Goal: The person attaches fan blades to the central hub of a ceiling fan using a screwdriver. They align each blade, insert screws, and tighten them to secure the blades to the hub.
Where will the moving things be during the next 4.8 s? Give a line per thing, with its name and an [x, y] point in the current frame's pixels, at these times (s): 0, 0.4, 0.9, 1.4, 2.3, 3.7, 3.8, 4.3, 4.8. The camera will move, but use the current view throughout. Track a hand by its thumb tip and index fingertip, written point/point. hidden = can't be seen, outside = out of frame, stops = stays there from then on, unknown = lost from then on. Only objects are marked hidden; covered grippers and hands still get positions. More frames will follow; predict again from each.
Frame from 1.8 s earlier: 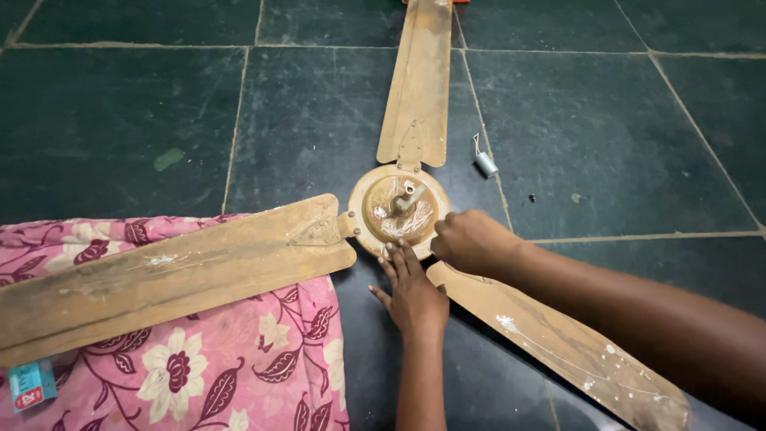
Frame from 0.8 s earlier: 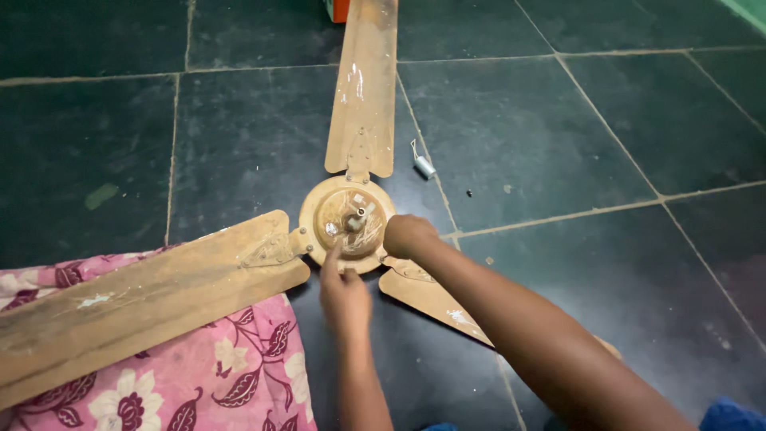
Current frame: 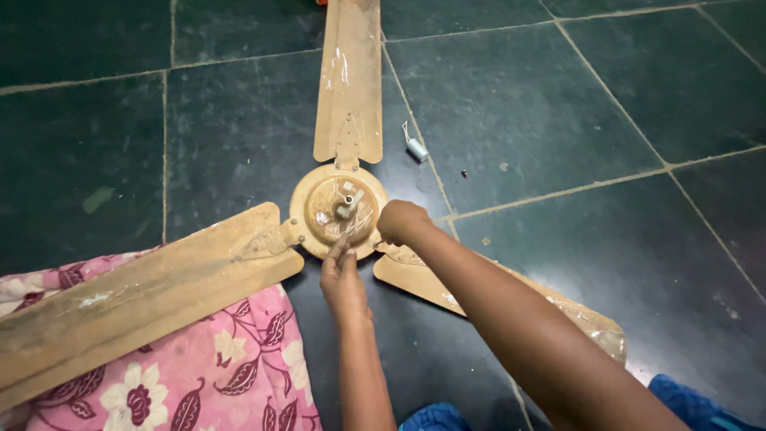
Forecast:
small yellow screwdriver: hidden hidden [388, 243] [397, 214] [378, 230] hidden hidden hidden hidden
left hand: [350, 246]/[343, 231] [344, 255]/[342, 243] [370, 258]/[363, 236] [384, 278]/[361, 249] [389, 277]/[358, 248] [345, 276]/[333, 258] [346, 274]/[332, 258] [371, 280]/[358, 264] [385, 288]/[366, 267]
right hand: [388, 236]/[390, 241] [389, 243]/[401, 246] [393, 243]/[398, 245] [399, 226]/[392, 215] [393, 236]/[390, 231] [387, 238]/[385, 228] [387, 240]/[388, 228] [393, 242]/[400, 234] [395, 252]/[405, 253]

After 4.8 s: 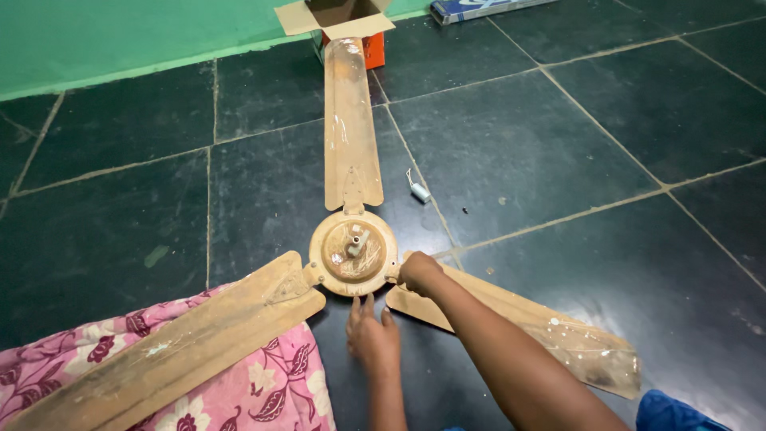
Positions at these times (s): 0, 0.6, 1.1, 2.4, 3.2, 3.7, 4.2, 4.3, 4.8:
small yellow screwdriver: hidden [408, 258] [476, 225] [482, 210] [461, 199] [478, 197] [489, 194] [488, 195] [488, 188]
left hand: [386, 312]/[369, 294] [401, 316]/[380, 285] [403, 336]/[386, 310] [495, 214]/[479, 209] [471, 202]/[461, 195] [483, 200]/[475, 192] [486, 191]/[480, 191] [486, 192]/[480, 193] [496, 193]/[485, 188]
right hand: [399, 282]/[408, 283] [410, 255]/[415, 264] [487, 211]/[485, 204] [495, 207]/[485, 200] [468, 192]/[461, 192] [483, 192]/[476, 186] [492, 180]/[486, 181] stops

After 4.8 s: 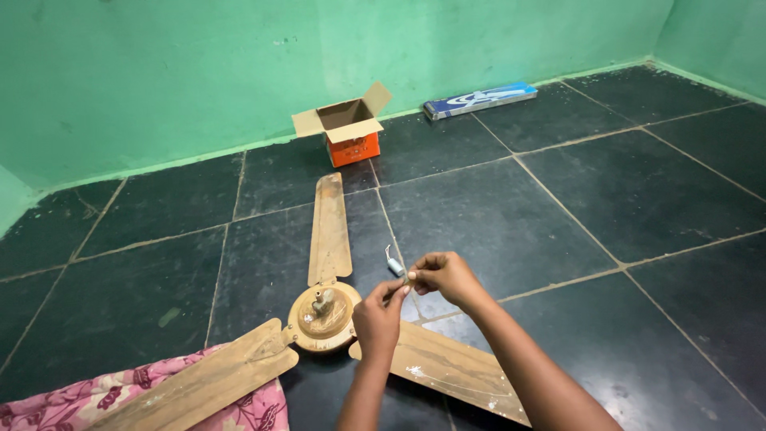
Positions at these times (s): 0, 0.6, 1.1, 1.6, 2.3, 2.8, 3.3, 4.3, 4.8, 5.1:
small yellow screwdriver: [406, 280] [407, 283] [411, 284] [415, 282] [435, 284] [402, 300] [357, 322] [341, 326] [358, 324] [359, 328]
left hand: [405, 286]/[400, 281] [407, 285]/[405, 283] [413, 289]/[409, 286] [418, 289]/[409, 277] [429, 282]/[427, 283] [388, 307]/[386, 300] [335, 384]/[319, 367] [344, 379]/[317, 355] [372, 396]/[345, 354] [376, 399]/[355, 357]
right hand: [413, 272]/[411, 274] [414, 275]/[413, 277] [417, 277]/[417, 279] [422, 272]/[422, 274] [444, 268]/[435, 267] [412, 292]/[405, 282] [366, 310]/[365, 304] [347, 320]/[345, 314] [369, 314]/[369, 310] [372, 321]/[370, 315]

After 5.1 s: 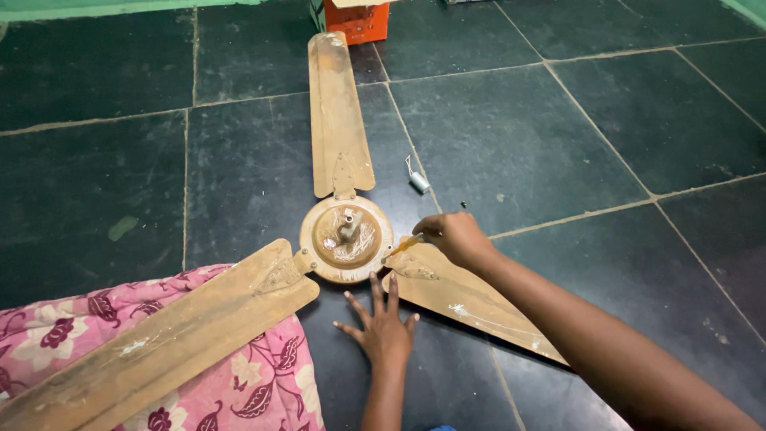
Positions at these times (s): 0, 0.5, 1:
small yellow screwdriver: [406, 244] [410, 246] [388, 252]
right hand: [423, 237]/[418, 231] [428, 245]/[423, 236] [402, 247]/[402, 244]

